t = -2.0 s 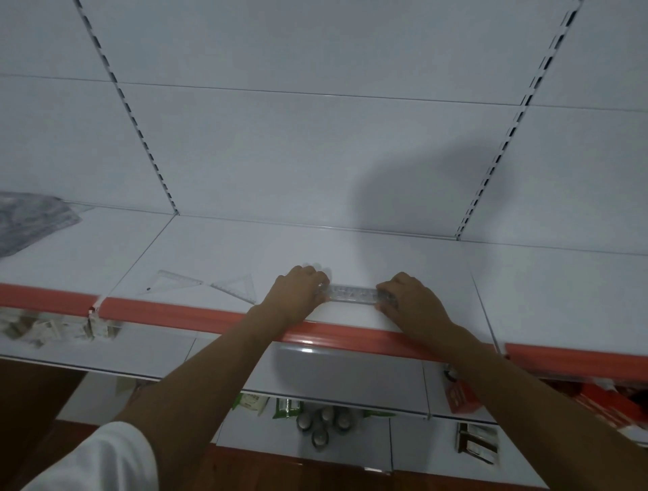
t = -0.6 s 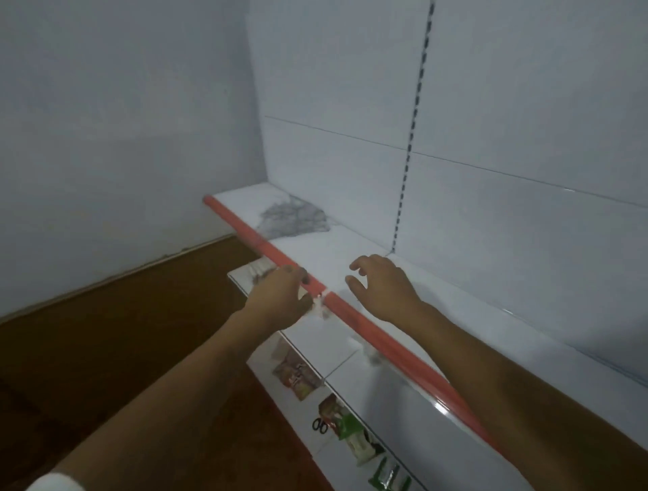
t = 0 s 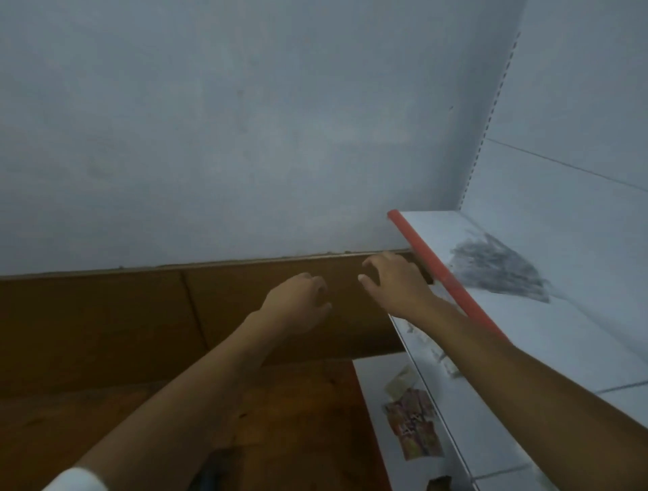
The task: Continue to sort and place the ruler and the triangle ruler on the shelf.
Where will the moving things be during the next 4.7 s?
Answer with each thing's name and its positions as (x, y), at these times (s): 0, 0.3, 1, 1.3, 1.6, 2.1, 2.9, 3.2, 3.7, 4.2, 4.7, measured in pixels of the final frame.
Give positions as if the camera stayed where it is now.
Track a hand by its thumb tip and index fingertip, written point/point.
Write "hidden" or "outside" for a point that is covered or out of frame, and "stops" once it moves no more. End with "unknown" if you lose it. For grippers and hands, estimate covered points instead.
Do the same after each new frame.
left hand: (333, 299)/(327, 282) (307, 259)/(302, 247) (368, 219)/(367, 214) (399, 213)/(400, 214) (428, 229)/(434, 227) (462, 246)/(476, 238) (467, 245)/(471, 250) (467, 245)/(470, 248) (459, 239)/(470, 245) (464, 247)/(473, 241) (460, 241)/(474, 233)
right hand: (357, 272)/(363, 260) (323, 241)/(326, 235) (377, 207)/(381, 204) (411, 213)/(418, 213) (442, 234)/(453, 236) (481, 259)/(504, 265) (490, 262)/(498, 268) (494, 263)/(495, 271) (497, 262)/(494, 269) (499, 270)/(498, 274) (509, 281)/(509, 284)

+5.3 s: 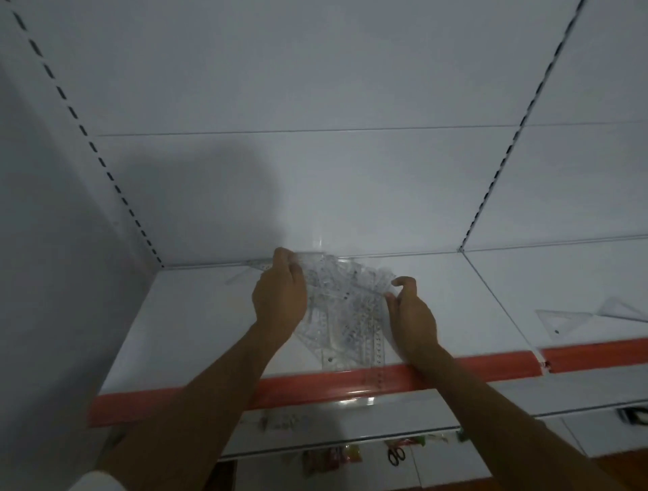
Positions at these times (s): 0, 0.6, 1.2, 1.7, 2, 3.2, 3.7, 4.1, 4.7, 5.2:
clear plastic triangle ruler: (308, 265) (516, 305) outside outside outside outside outside outside outside outside
clear plastic triangle ruler: (383, 283) (594, 336) outside outside outside outside outside outside outside outside
left hand: (289, 257)/(291, 260) (518, 322)/(495, 300) outside outside outside outside (625, 302)/(625, 303) (618, 302)/(628, 304) (629, 301)/(635, 303) (622, 306)/(603, 298)
right hand: (386, 293)/(395, 283) (591, 348)/(604, 337) outside outside outside outside (643, 314)/(633, 303) (643, 310)/(633, 297) outside/(644, 290) (632, 297)/(615, 282)

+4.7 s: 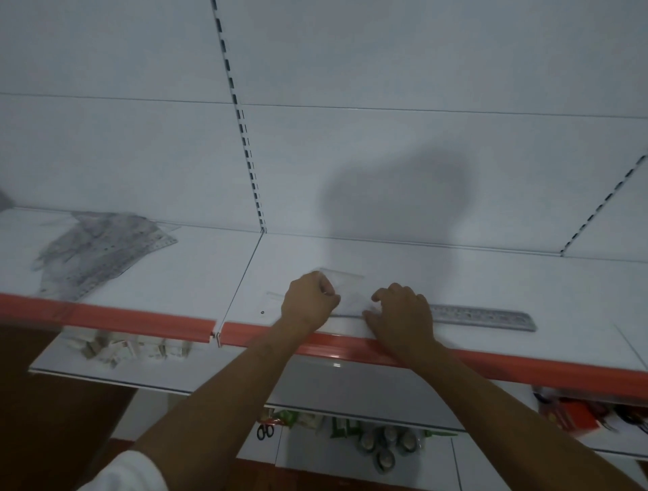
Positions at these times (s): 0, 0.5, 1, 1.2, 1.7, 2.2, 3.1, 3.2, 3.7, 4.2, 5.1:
clear plastic triangle ruler: (339, 280) (300, 276) (274, 295) stops
left hand: (337, 297)/(332, 298) (301, 296)/(288, 285) (253, 312)/(248, 303) (252, 315)/(251, 309) (248, 309)/(249, 313) (245, 305)/(248, 308) (245, 308)/(244, 308) (252, 309)/(245, 294) (341, 316)/(334, 301) (335, 306)/(335, 299) (336, 302)/(337, 299)
right hand: (364, 304)/(374, 292) (318, 290)/(321, 274) (290, 304)/(295, 286) (291, 304)/(296, 288) (299, 299)/(299, 295) (299, 297)/(300, 295) (333, 299)/(335, 283) (361, 294)/(360, 279) (383, 315)/(377, 297) (395, 313)/(378, 302) (392, 317)/(375, 304)

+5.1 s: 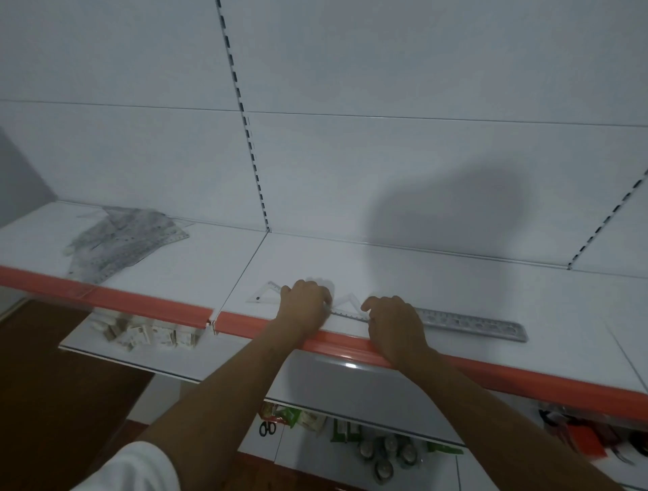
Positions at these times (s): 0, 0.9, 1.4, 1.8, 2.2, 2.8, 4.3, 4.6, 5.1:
left hand: (324, 299)/(328, 297) outside outside outside outside (38, 244)/(50, 229) (105, 243)/(111, 235) (120, 254)/(125, 239) (98, 241)/(109, 235)
right hand: (378, 317)/(363, 304) outside outside outside outside (69, 240)/(91, 231) (136, 258)/(140, 259) (123, 261)/(140, 254) (134, 250)/(128, 257)

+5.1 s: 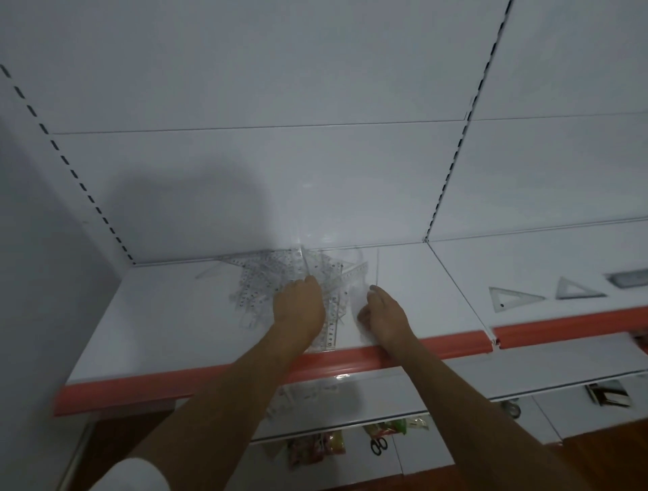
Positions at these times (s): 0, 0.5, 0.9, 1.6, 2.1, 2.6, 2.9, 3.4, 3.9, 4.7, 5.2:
clear straight ruler: (372, 275) (444, 277) outside outside outside outside outside outside outside outside outside
clear straight ruler: (305, 265) (365, 259) (517, 287) outside outside outside outside outside (618, 247) (644, 253) outside
left hand: (307, 295)/(308, 285) (342, 287)/(335, 272) (488, 314)/(472, 306) outside outside outside outside outside (619, 270)/(597, 262) (638, 276)/(621, 263) outside/(644, 248)
right hand: (373, 292)/(362, 302) (409, 283)/(402, 285) (606, 361)/(607, 363) outside outside outside outside outside outside outside/(641, 263) outside

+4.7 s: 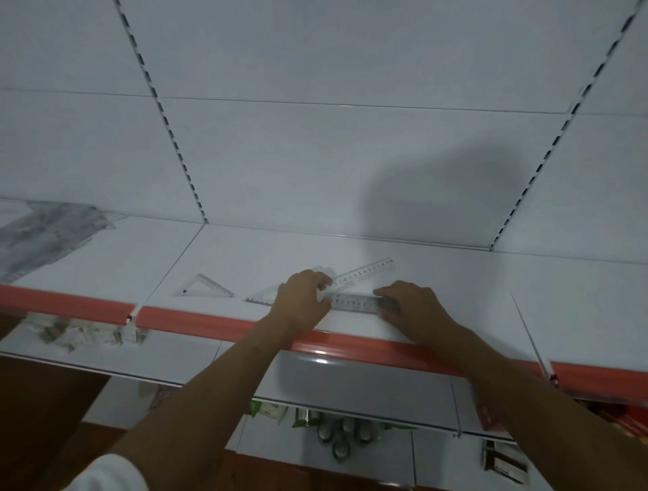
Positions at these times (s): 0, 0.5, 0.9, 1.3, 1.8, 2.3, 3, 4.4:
clear straight ruler: (357, 275) (382, 278) (379, 291) (381, 302) (384, 304) (382, 304) (375, 304) hidden
left hand: (329, 298)/(330, 281) (358, 293)/(362, 270) (353, 298)/(354, 278) (354, 308)/(352, 285) (342, 306)/(350, 287) (340, 308)/(346, 295) (341, 302)/(336, 279) outside
right hand: (377, 309)/(374, 289) (405, 285)/(402, 264) (412, 300)/(408, 287) (408, 309)/(406, 293) (426, 318)/(409, 289) (424, 319)/(405, 285) (405, 317)/(401, 279) outside

